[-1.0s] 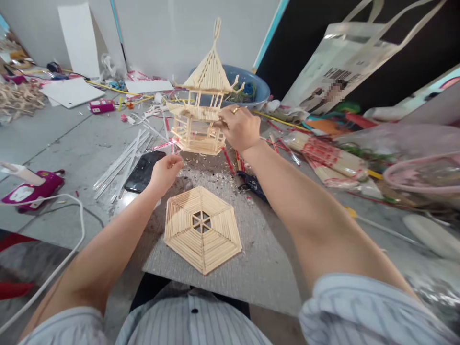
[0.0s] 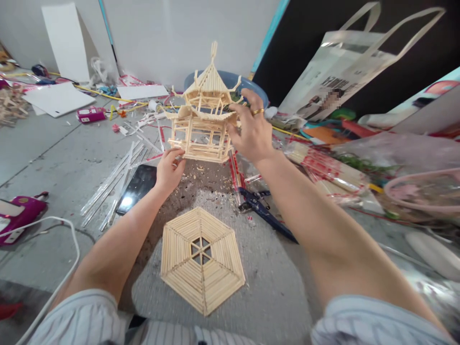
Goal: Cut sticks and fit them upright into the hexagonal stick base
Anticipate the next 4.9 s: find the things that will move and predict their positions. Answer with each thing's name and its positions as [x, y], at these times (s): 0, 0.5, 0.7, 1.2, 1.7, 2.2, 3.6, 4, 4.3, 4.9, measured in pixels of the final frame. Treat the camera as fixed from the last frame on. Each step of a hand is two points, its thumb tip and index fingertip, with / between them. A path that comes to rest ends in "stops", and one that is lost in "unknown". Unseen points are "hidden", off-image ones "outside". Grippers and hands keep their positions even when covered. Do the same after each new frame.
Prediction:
short wooden stick: hidden [242, 136] [242, 136] [242, 136] [242, 136] [242, 136] hidden hidden [261, 118] [245, 135]
right hand: [230, 125]/[226, 110] [230, 161]/[226, 159] [227, 165]/[223, 162] [271, 154]/[265, 148] [275, 173]/[276, 172] [281, 171]/[282, 173] unknown

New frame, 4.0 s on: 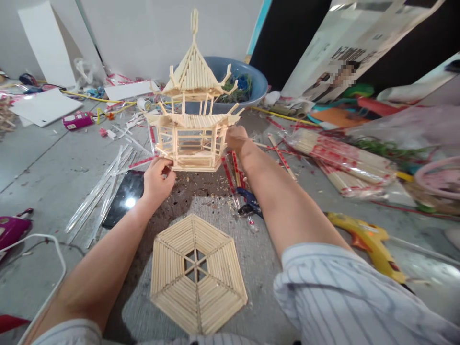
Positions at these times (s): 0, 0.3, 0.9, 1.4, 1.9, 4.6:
short wooden stick: hidden [257, 108] [237, 133] [223, 131] [224, 131] [251, 170]
left hand: [169, 171]/[175, 167] [170, 172]/[175, 167] [169, 171]/[174, 166] [170, 172]/[176, 166] [171, 172]/[176, 166] [181, 165]/[181, 167]
right hand: [219, 140]/[222, 133] [266, 114]/[263, 112] [232, 128]/[230, 125] [215, 149]/[216, 146] [216, 150]/[216, 146] [270, 129]/[265, 135]

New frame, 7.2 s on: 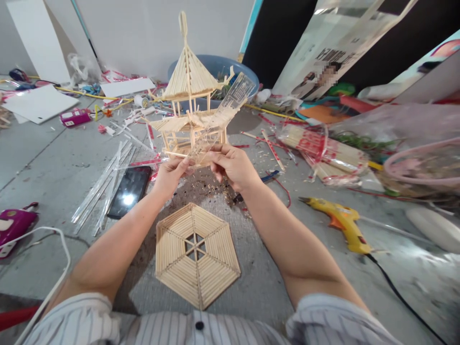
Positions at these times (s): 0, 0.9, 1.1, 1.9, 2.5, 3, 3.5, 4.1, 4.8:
clear plastic ruler: [221, 120] [321, 165] [245, 127] [231, 99] [209, 114] [202, 116] [196, 114] [162, 101] [160, 100]
left hand: [190, 159]/[193, 165] [191, 157]/[195, 167] [193, 160]/[193, 170] [195, 169]/[195, 172] [203, 176]/[198, 171] [192, 166]/[195, 176] [192, 166]/[192, 177] [178, 155]/[183, 165] [179, 157]/[179, 168]
right hand: [206, 154]/[205, 152] [300, 126]/[284, 118] [246, 139]/[244, 128] [221, 121]/[228, 95] [204, 138]/[215, 105] [194, 135]/[202, 127] [199, 140]/[196, 130] [202, 163]/[198, 151] [198, 161]/[192, 147]

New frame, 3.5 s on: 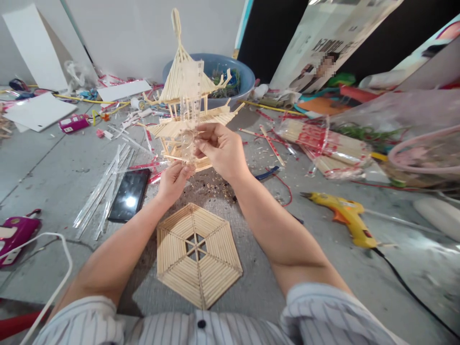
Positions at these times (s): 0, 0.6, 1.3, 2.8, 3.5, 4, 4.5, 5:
clear plastic ruler: [190, 115] [156, 104] [154, 103] [159, 108] [160, 107] [156, 105] [165, 105] [163, 103]
left hand: [189, 167]/[191, 178] [175, 157]/[181, 166] [176, 159]/[177, 169] [173, 159]/[178, 171] [173, 160]/[177, 171] [169, 158]/[177, 165] [172, 161]/[178, 171] [174, 159]/[177, 170]
right hand: [195, 141]/[191, 130] [199, 163]/[196, 151] [195, 161]/[189, 148] [188, 154]/[181, 143] [189, 154]/[182, 151] [190, 156]/[180, 152] [190, 153]/[182, 148] [190, 155]/[180, 152]

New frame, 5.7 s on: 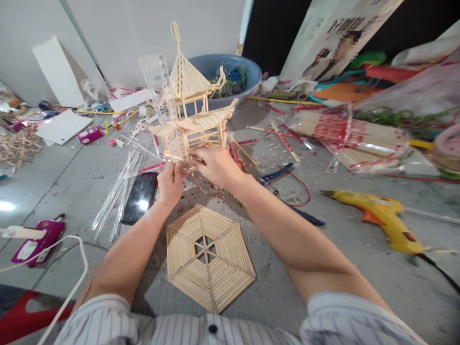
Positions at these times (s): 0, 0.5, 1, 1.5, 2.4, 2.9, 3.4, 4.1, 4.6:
wooden stick pavilion model: [191, 116] [192, 116] [192, 117] [191, 116] [192, 117] [193, 115] [194, 118] [199, 118] [192, 131]
clear plastic ruler: [165, 109] [165, 109] [166, 109] [166, 111] [170, 112] [169, 112] [164, 123] [179, 133] [122, 136]
left hand: [180, 163]/[182, 175] [180, 163]/[182, 174] [181, 163]/[184, 171] [182, 164]/[185, 174] [185, 166]/[186, 178] [183, 166]/[185, 176] [181, 165]/[182, 174] [185, 181]/[178, 192] [172, 183]/[176, 185]
right hand: [192, 161]/[184, 157] [193, 161]/[184, 158] [189, 143]/[185, 144] [186, 141]/[188, 146] [187, 142]/[191, 147] [192, 151]/[193, 153] [198, 155]/[196, 156] [220, 161]/[221, 150] [218, 173]/[213, 164]

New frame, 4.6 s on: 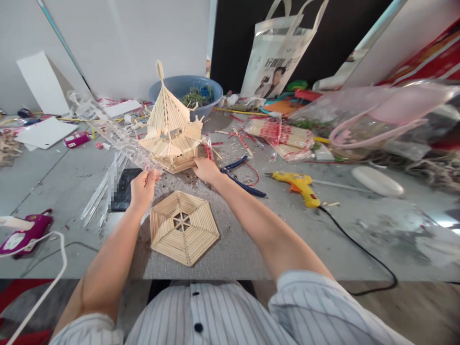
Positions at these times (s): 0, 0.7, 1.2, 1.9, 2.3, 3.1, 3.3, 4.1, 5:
clear plastic ruler: [115, 134] [141, 141] [178, 149] [197, 164] [200, 163] [198, 161] [197, 161] [206, 158] [206, 157]
short wooden stick: hidden hidden [216, 172] [206, 180] [204, 181] [202, 180] [202, 180] [206, 182] [206, 182]
left hand: [155, 171]/[159, 175] [161, 182]/[164, 187] [186, 196]/[180, 207] [194, 201]/[195, 207] [195, 203]/[195, 207] [197, 207]/[196, 209] [198, 207]/[197, 208] [200, 210]/[197, 213] [201, 210]/[198, 213]
right hand: [194, 167]/[190, 161] [213, 155]/[214, 155] [207, 178]/[211, 179] [198, 189]/[203, 189] [200, 189]/[201, 190] [196, 191]/[199, 191] [195, 191]/[199, 191] [203, 181]/[201, 183] [203, 181]/[202, 184]

